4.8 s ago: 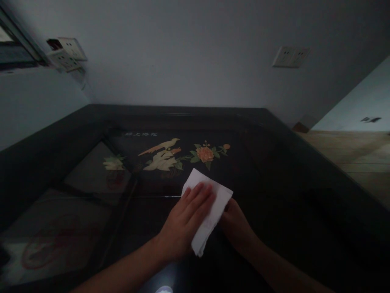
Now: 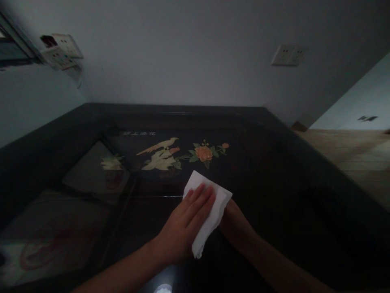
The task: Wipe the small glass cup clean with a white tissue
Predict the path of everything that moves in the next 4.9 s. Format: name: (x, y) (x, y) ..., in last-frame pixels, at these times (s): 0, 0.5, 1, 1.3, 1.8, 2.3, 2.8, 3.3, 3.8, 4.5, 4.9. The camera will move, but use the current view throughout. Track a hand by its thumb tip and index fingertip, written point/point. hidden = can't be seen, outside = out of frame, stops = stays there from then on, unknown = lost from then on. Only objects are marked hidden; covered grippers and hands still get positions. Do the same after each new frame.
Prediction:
white tissue: (208, 210) (183, 188) (196, 202) (207, 207) (185, 186) (189, 190) (193, 194) (186, 184) (189, 190) (193, 200) (191, 196)
small glass cup: hidden (205, 192) (210, 203) (207, 201) (203, 197) (206, 200) (205, 201) (198, 201) (205, 196) (209, 202) (215, 196)
left hand: (206, 225)/(213, 198) (181, 195)/(191, 194) (191, 216)/(199, 186) (205, 224)/(217, 202) (183, 187)/(193, 189) unknown
right hand: (211, 197)/(205, 188) (221, 197)/(205, 184) (209, 208)/(200, 188) (208, 202)/(202, 191) (216, 203)/(201, 187) (212, 203)/(199, 190) (207, 204)/(200, 190) (208, 215)/(200, 187) (209, 209)/(209, 180) (211, 210)/(207, 181) (217, 203)/(210, 182)

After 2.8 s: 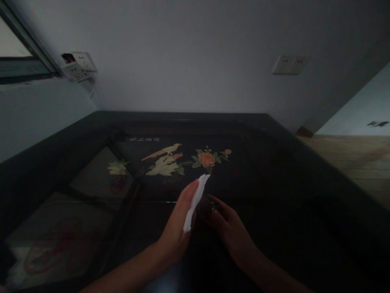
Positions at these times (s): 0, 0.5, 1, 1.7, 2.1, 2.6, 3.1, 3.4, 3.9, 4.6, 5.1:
white tissue: (196, 201) (189, 191) (191, 196) (195, 206) (193, 202) (207, 216) (196, 195) (198, 204) (197, 200) (206, 213) (196, 205)
small glass cup: (207, 208) (201, 208) (208, 203) (211, 209) (217, 203) (215, 204) (213, 205) (217, 204) (207, 215) stops
left hand: (195, 211)/(200, 186) (188, 189)/(201, 197) unknown
right hand: (209, 211)/(203, 197) (210, 222)/(202, 194) (211, 216)/(212, 186) (213, 217)/(209, 188) (219, 210)/(212, 189) (210, 221)/(206, 194) (217, 215)/(211, 188) (219, 208)/(215, 183) (206, 225)/(206, 193) (209, 216)/(207, 194) (212, 225)/(206, 194)

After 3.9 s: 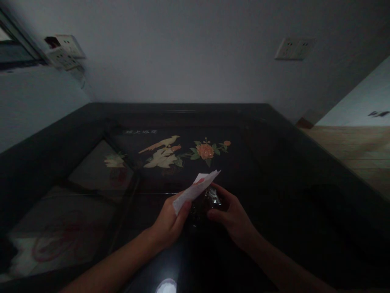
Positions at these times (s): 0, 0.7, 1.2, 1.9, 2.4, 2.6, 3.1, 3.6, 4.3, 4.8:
white tissue: (195, 190) (204, 203) (194, 195) (197, 196) (193, 190) (191, 187) (194, 195) (195, 197) (194, 198) (193, 183)
small glass cup: (206, 204) (207, 205) (208, 205) (209, 206) (216, 197) (211, 200) (212, 202) (211, 204) (213, 203) (212, 195)
left hand: (191, 203)/(203, 183) (193, 227)/(211, 202) (189, 207)/(201, 186) (190, 212)/(205, 187) unknown
right hand: (205, 214)/(205, 183) (207, 206)/(205, 184) (210, 214)/(204, 185) (211, 207)/(204, 188) (228, 195)/(212, 184) (222, 201)/(208, 188) (222, 198)/(209, 187) (223, 200)/(208, 189) (222, 197)/(208, 190) (227, 187)/(210, 186)

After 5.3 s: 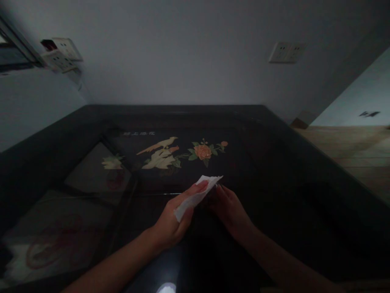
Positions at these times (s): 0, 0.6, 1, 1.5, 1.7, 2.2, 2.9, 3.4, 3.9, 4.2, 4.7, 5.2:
white tissue: (197, 194) (191, 181) (191, 193) (190, 187) (195, 193) (199, 200) (199, 201) (200, 202) (204, 207) (207, 208) (249, 210) (264, 204)
small glass cup: (210, 199) (205, 198) (210, 194) (231, 172) (249, 162) (256, 163) (255, 163) (253, 163) (250, 162) (254, 165) stops
left hand: (193, 209)/(204, 187) (188, 190)/(195, 180) (188, 201)/(197, 191) (180, 186)/(185, 185) (186, 189)/(188, 191) (190, 190)/(188, 195) (190, 190)/(190, 196) (191, 190)/(190, 193) (201, 194)/(198, 196) (204, 197)/(203, 202) (234, 204)/(234, 185) (251, 222)/(260, 211)
right hand: (216, 185)/(207, 185) (213, 195)/(203, 186) (216, 186)/(209, 181) (244, 168)/(234, 159) (241, 170)/(252, 147) (249, 168)/(255, 150) (247, 169)/(255, 152) (245, 168)/(252, 152) (241, 168)/(251, 149) (247, 172)/(241, 171) (261, 196)/(258, 197) (268, 188)/(270, 189)

